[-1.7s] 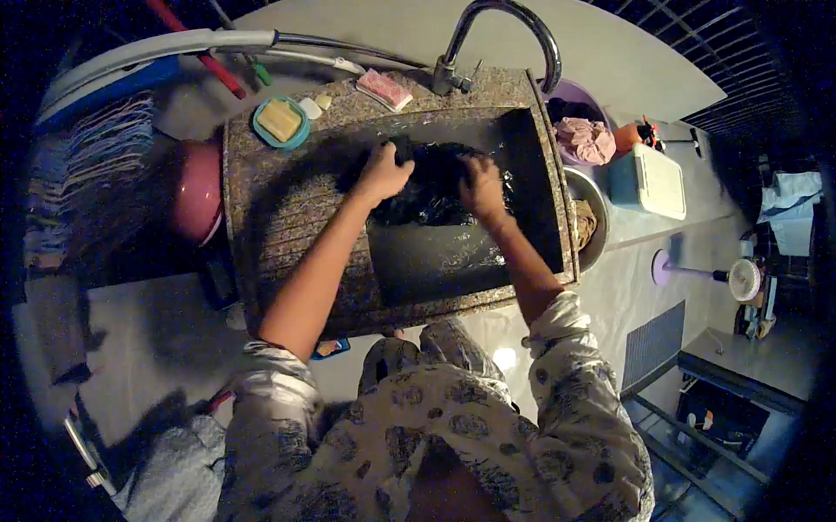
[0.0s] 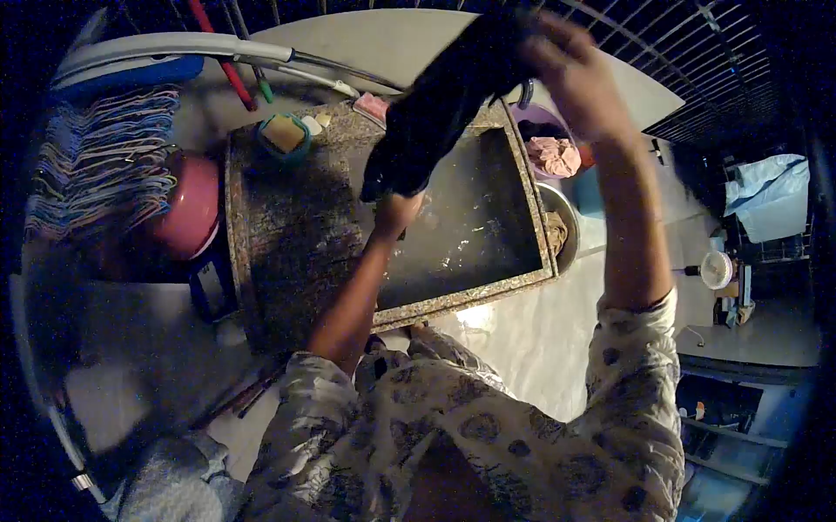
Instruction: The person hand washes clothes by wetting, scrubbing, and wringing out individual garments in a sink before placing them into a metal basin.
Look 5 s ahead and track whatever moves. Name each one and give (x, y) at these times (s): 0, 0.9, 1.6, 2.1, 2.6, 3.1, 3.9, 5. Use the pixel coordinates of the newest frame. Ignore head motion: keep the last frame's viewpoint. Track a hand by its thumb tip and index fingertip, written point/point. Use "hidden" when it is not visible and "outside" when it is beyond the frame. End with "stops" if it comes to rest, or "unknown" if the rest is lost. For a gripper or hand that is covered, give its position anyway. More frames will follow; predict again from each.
black garment: (444, 102) (393, 219) (381, 215) (293, 287) (306, 261) (312, 272) (310, 275) (398, 223)
left hand: (425, 186)/(413, 165) (395, 243)/(382, 229) (369, 233)/(339, 202) (275, 297)/(248, 276) (286, 236)/(281, 234) (300, 265)/(291, 258) (303, 286)/(294, 279) (378, 202)/(380, 191)
right hand: (521, 55)/(515, 30) (406, 231)/(402, 210) (403, 183)/(375, 183) (289, 276)/(282, 256) (288, 230)/(294, 223) (308, 272)/(307, 261) (313, 288)/(311, 270) (437, 210)/(432, 225)

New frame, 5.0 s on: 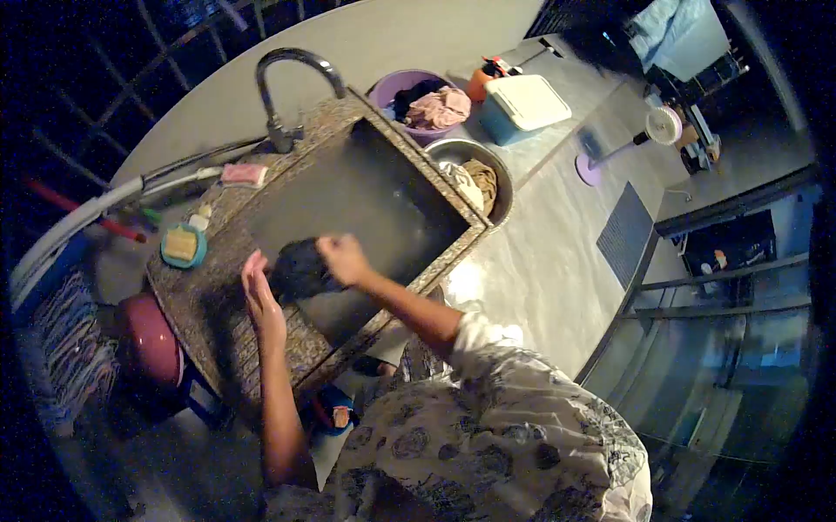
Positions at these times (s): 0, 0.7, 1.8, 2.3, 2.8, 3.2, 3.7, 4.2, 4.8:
black garment: (303, 268) (483, 174) stops
small gray-brown and white garment: hidden hidden hidden (438, 25) (354, 222) (348, 277) (317, 274) (326, 265) (325, 265)
round metal basin: (468, 185) (459, 192) (467, 167) stops
left hand: (256, 271)/(258, 257) (408, 157)/(408, 150) (397, 113)/(401, 111) (403, 111)/(403, 110) (336, 230)/(336, 231) (334, 281)/(322, 282) (309, 264)/(323, 256) (306, 275)/(309, 283) (308, 269)/(321, 265)
right hand: (323, 239)/(331, 253) (505, 176)/(506, 179) (398, 106)/(395, 100) (454, 20)/(439, 21) (373, 166)/(367, 181) (346, 277)/(347, 259) (306, 299)/(301, 278) (327, 247)/(328, 239) (308, 258)/(314, 255)

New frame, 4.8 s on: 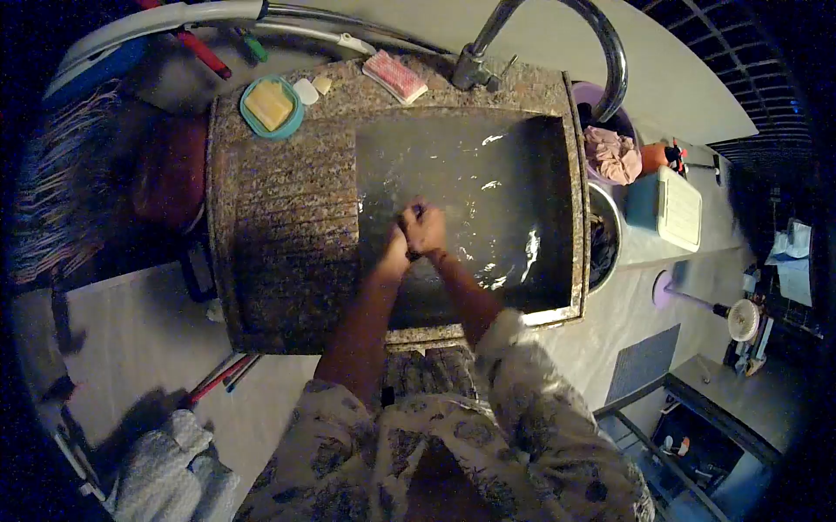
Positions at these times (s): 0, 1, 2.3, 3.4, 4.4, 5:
small gray-brown and white garment: (413, 228) (414, 223) (275, 225) (364, 217) (318, 236) (292, 238)
left hand: (392, 217)/(406, 219) (382, 218)/(386, 218) (269, 234)/(265, 232) (350, 224)/(343, 215) (327, 303)/(305, 284) (314, 282)/(279, 265)
right hand: (403, 215)/(410, 214) (421, 204)/(435, 190) (282, 236)/(285, 226) (357, 213)/(366, 189) (311, 179)/(313, 174) (279, 224)/(287, 218)

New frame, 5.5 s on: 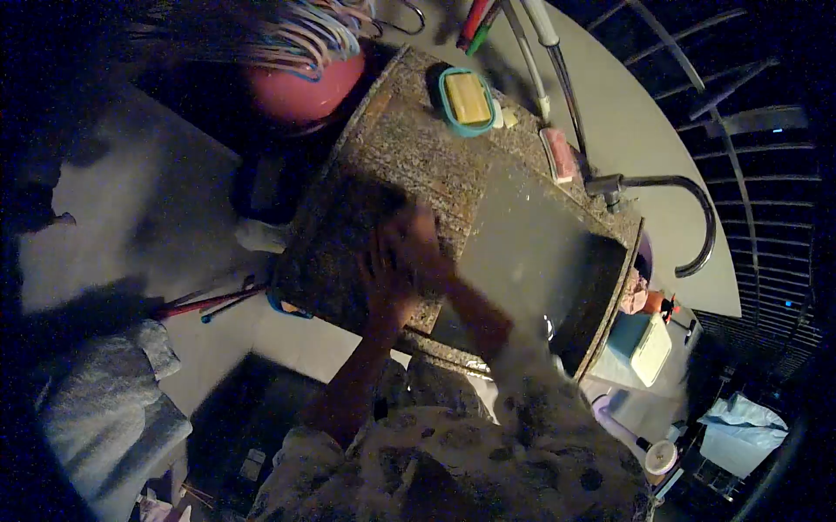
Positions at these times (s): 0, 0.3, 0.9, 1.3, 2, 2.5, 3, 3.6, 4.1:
small gray-brown and white garment: (398, 228) (412, 206) (405, 210) (406, 202) (496, 247) (501, 262) (431, 243) (392, 210) (394, 206)
left hand: (419, 276)/(398, 239) (417, 269)/(397, 239) (414, 271)/(396, 241) (417, 272)/(400, 238) (423, 274)/(414, 245) (455, 251)/(465, 250) (421, 283)/(418, 252) (397, 271)/(384, 235) (392, 270)/(382, 239)
right hand: (390, 225)/(400, 229) (402, 188)/(407, 191) (394, 185)/(402, 188) (394, 174)/(403, 176) (484, 274)/(493, 259) (482, 278)/(484, 269) (441, 192)/(433, 196) (384, 211)/(395, 192) (388, 201)/(401, 181)

